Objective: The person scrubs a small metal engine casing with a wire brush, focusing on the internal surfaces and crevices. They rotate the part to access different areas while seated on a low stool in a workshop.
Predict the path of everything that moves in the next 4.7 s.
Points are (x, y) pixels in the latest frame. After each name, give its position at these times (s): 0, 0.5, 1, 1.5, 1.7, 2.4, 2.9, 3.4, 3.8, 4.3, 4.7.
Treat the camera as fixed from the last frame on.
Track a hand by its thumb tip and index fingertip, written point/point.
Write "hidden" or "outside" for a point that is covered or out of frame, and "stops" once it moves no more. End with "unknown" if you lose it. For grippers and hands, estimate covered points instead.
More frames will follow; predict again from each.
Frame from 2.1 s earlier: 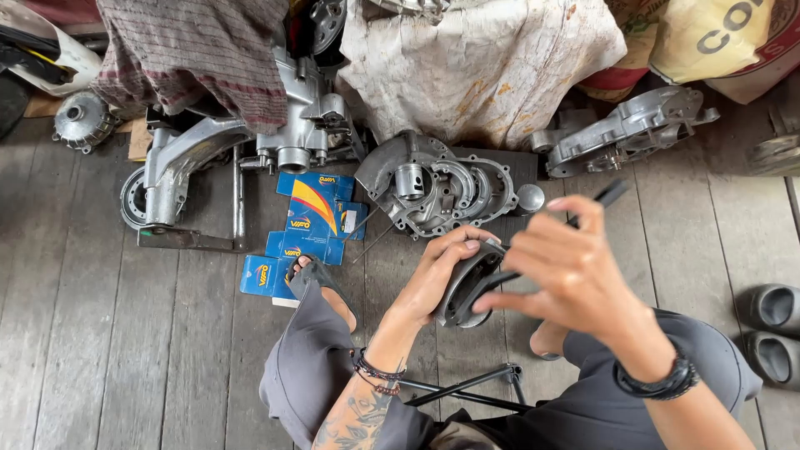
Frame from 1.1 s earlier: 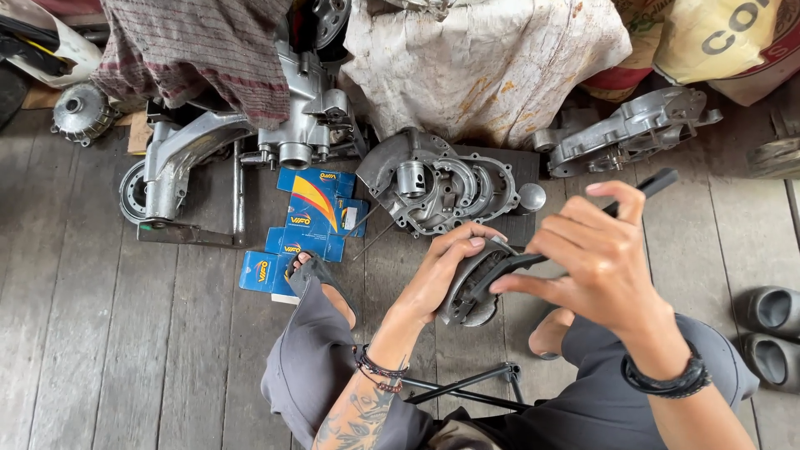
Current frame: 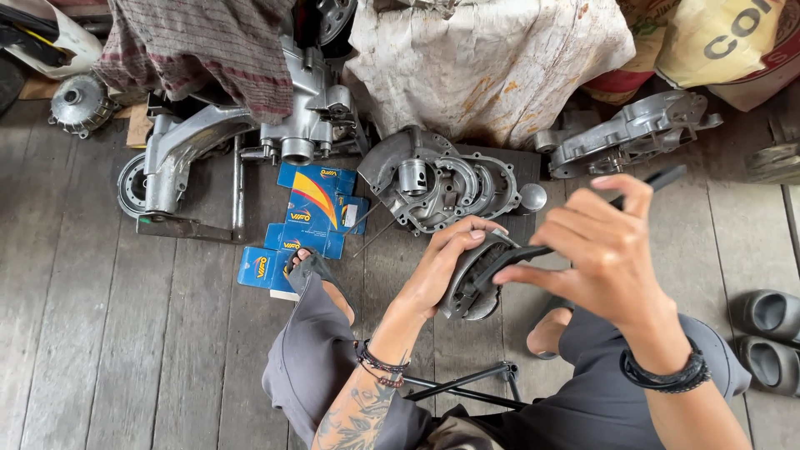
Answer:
small metal engine casing: (476, 276) (446, 242) (410, 235) (418, 237) (423, 238) (427, 240) (427, 241) (433, 242) (438, 239) (446, 238) (447, 245)
black-handled wire brush: (572, 231) (629, 220) (527, 250) (503, 280) (500, 293) (491, 297) (495, 298) (493, 299) (490, 300) (494, 298) (501, 300)
left hand: (480, 236)/(504, 236) (419, 210)/(461, 189) (352, 211)/(406, 193) (379, 218)/(420, 196) (384, 218)/(426, 200) (389, 220)/(429, 210) (390, 221)/(430, 209) (396, 220)/(437, 205) (413, 222)/(447, 205) (426, 218)/(424, 194) (433, 211)/(447, 222)
right hand: (491, 273)/(540, 247) (586, 248)/(605, 225) (514, 247)/(513, 229) (490, 275)/(506, 240) (481, 287)/(490, 253) (474, 290)/(471, 259) (480, 291)/(483, 260) (477, 293)/(480, 264) (474, 289)/(465, 261) (484, 283)/(463, 263) (486, 290)/(465, 267)

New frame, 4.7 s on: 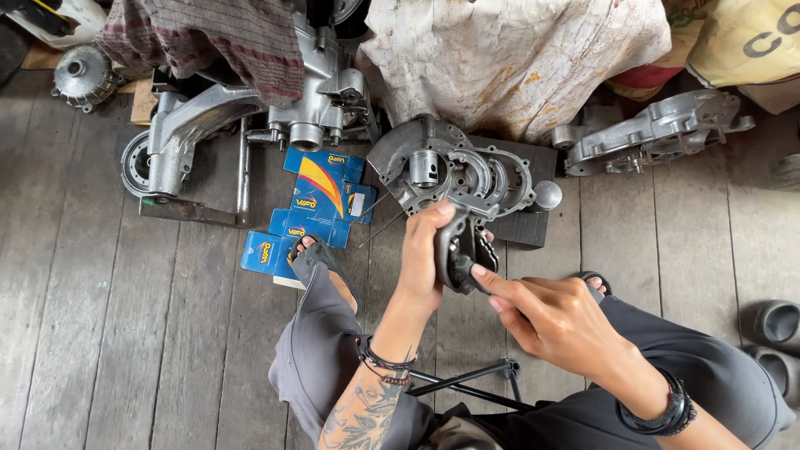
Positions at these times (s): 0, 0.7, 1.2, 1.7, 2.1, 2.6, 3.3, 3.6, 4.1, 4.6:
small metal engine casing: (464, 247) (454, 238) (462, 236) (454, 237) (469, 248) (465, 248) (438, 233) (436, 233) (411, 228) (420, 218)
black-handled wire brush: (519, 309) (556, 283) (565, 278) (574, 252) (561, 277) (569, 296) (558, 313) (561, 295) (578, 289) (621, 259)
left hand: (451, 211)/(464, 224) (449, 214)/(442, 196) (473, 217)/(470, 226) (443, 206)/(436, 195) (458, 206)/(470, 220) (462, 213)/(482, 221) (410, 202)/(428, 212) (410, 210)/(413, 189) (365, 201)/(414, 182) (376, 195)/(414, 176)
right hand: (502, 297)/(482, 272) (537, 280)/(535, 272) (544, 266)/(517, 265) (560, 280)/(558, 234) (544, 281)/(517, 259) (555, 294)/(532, 290) (573, 312)/(542, 313) (574, 299)/(541, 293) (609, 293)/(579, 295) (784, 402)/(656, 279)

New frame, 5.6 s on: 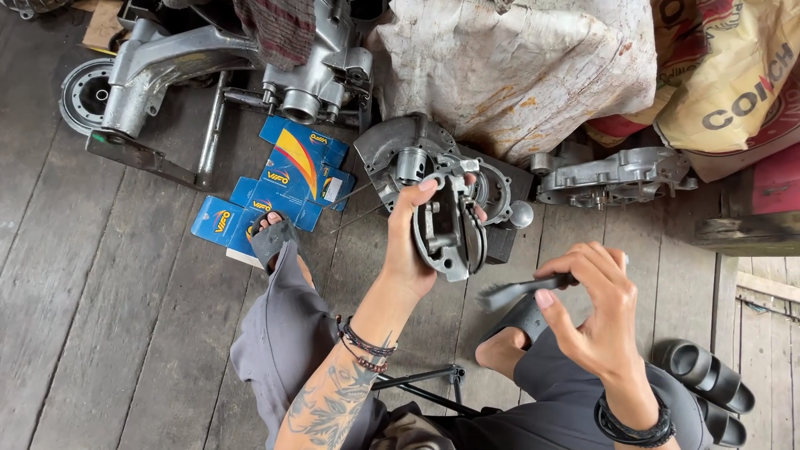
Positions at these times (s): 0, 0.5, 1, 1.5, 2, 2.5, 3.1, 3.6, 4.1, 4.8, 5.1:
small metal engine casing: (449, 224) (455, 258) (453, 268) (472, 285) (481, 299) (495, 288) (501, 280) (493, 268) (501, 261) (506, 265) (500, 271)
black-handled wire brush: (554, 283) (561, 310) (558, 308) (570, 308) (557, 317) (613, 276) (615, 277) (613, 285) (601, 289) (593, 275) (641, 271)
left hand: (433, 186)/(473, 184) (426, 214)/(500, 222) (441, 212)/(526, 232) (469, 241)/(538, 247) (480, 252)/(552, 263) (490, 262)/(546, 245) (503, 269)/(541, 236) (490, 253)/(528, 228) (502, 267)/(530, 226) (515, 285)/(532, 238) (529, 292)/(526, 236)
right hand: (540, 288)/(538, 286) (537, 342)/(558, 314) (521, 344)/(552, 316) (544, 342)/(564, 313) (530, 354)/(550, 320) (583, 284)/(606, 281) (560, 281)/(606, 278) (575, 303)/(602, 286) (552, 304)/(590, 293) (551, 295)/(582, 280) (624, 285)/(618, 279)

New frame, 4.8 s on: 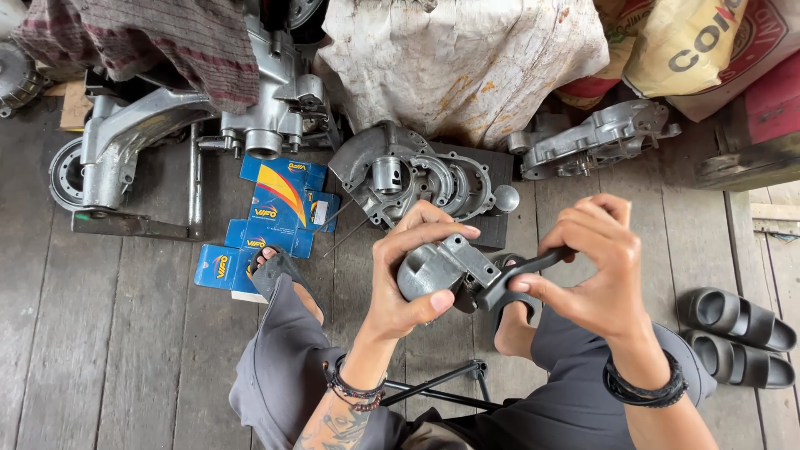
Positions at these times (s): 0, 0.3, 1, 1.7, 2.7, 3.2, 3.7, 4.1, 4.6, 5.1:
small metal engine casing: (446, 273) (444, 278) (468, 299) (394, 240) (417, 249) (410, 244) (418, 256) (417, 258) (387, 233) (406, 245)
black-handled wire brush: (550, 259) (594, 246) (570, 258) (522, 250) (458, 305) (507, 271) (495, 287) (501, 289) (458, 305) (455, 305)
left hand: (450, 293)/(473, 238) (475, 294)/(465, 238) (495, 310)/(481, 264) (348, 219)/(378, 195) (407, 210)/(419, 206) (383, 203)/(403, 212) (389, 207)/(416, 213) (389, 213)/(430, 217) (351, 205)/(386, 198) (382, 208)/(401, 227)
right hand: (509, 288)/(543, 264) (575, 266)/(579, 256) (533, 287)/(562, 257) (522, 257)/(512, 241) (447, 308)/(433, 272) (495, 287)/(487, 273) (448, 270)/(477, 298) (450, 281)/(470, 295) (452, 306)/(447, 269) (450, 307)/(431, 271)

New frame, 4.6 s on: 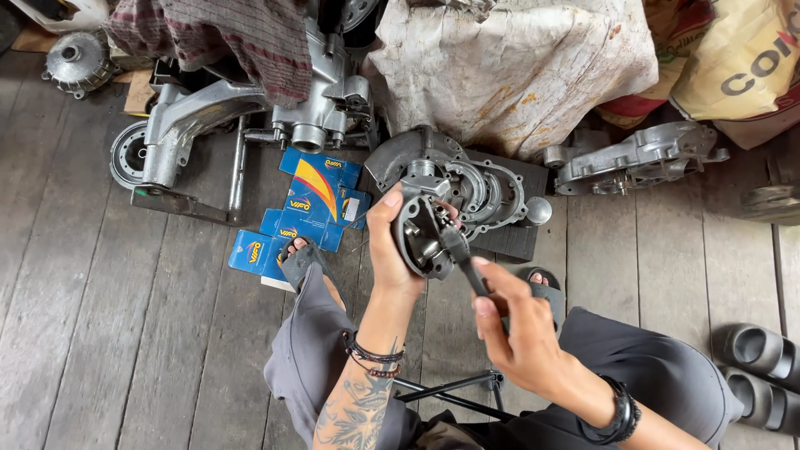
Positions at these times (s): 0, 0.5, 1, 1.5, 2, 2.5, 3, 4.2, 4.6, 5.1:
small metal engine casing: (426, 228) (443, 240) (452, 246) (451, 246) (439, 234) (448, 242) (458, 252) (462, 251) (458, 245) (446, 231)
black-handled wire brush: (490, 302) (487, 303) (499, 306) (488, 308) (477, 316) (483, 311) (498, 303) (504, 302) (500, 309) (493, 316)
left hand: (395, 198)/(428, 194) (424, 203)/(440, 223) (433, 207)/(447, 209) (428, 205)/(459, 213) (420, 199)/(447, 208) (430, 205)/(450, 213) (443, 207)/(467, 219) (455, 209)/(464, 218) (448, 203)/(467, 210) (429, 193)/(451, 201)
right hand: (483, 303)/(482, 266) (481, 305)/(465, 268) (482, 299)/(469, 260) (473, 299)/(466, 264) (466, 314)/(452, 276) (476, 308)/(462, 271) (488, 292)/(476, 255) (492, 294)/(479, 259) (488, 303)/(473, 268) (484, 309)/(464, 273)

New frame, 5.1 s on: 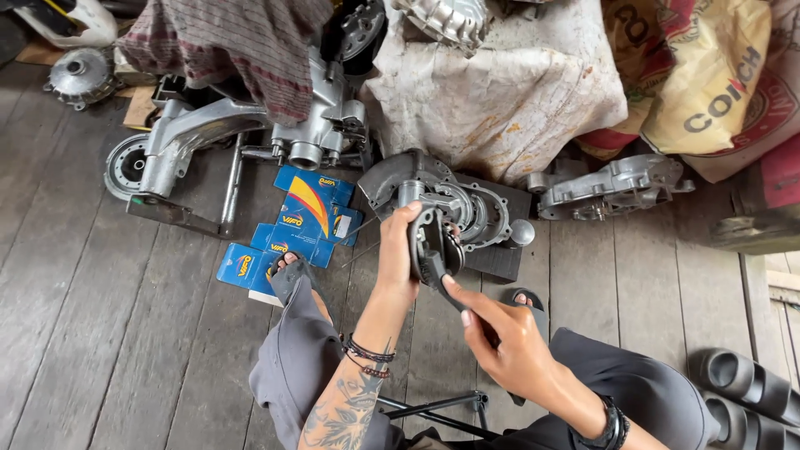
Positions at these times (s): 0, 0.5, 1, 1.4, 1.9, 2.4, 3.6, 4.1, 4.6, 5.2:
small metal engine casing: (434, 243) (435, 248) (447, 251) (449, 255) (449, 258) (440, 251) (445, 254) (443, 250) (425, 236) (441, 250)
black-handled wire brush: (476, 323) (487, 316) (487, 310) (489, 310) (486, 306) (486, 311) (480, 303) (483, 306) (479, 316) (482, 309)
left hand: (419, 206)/(439, 215) (425, 212)/(435, 227) (443, 220)/(450, 213) (443, 222)/(453, 232) (442, 220)/(457, 231) (426, 217)/(446, 219) (438, 214)/(455, 232) (430, 213)/(449, 225) (408, 204)/(428, 209) (434, 210)/(446, 222)
right hand: (468, 316)/(450, 281) (476, 308)/(454, 276) (479, 304)/(462, 271) (480, 303)/(462, 271) (475, 297)/(461, 262) (472, 305)/(452, 267) (472, 293)/(457, 261) (469, 298)/(452, 268) (463, 309)/(441, 280) (472, 293)/(451, 266)

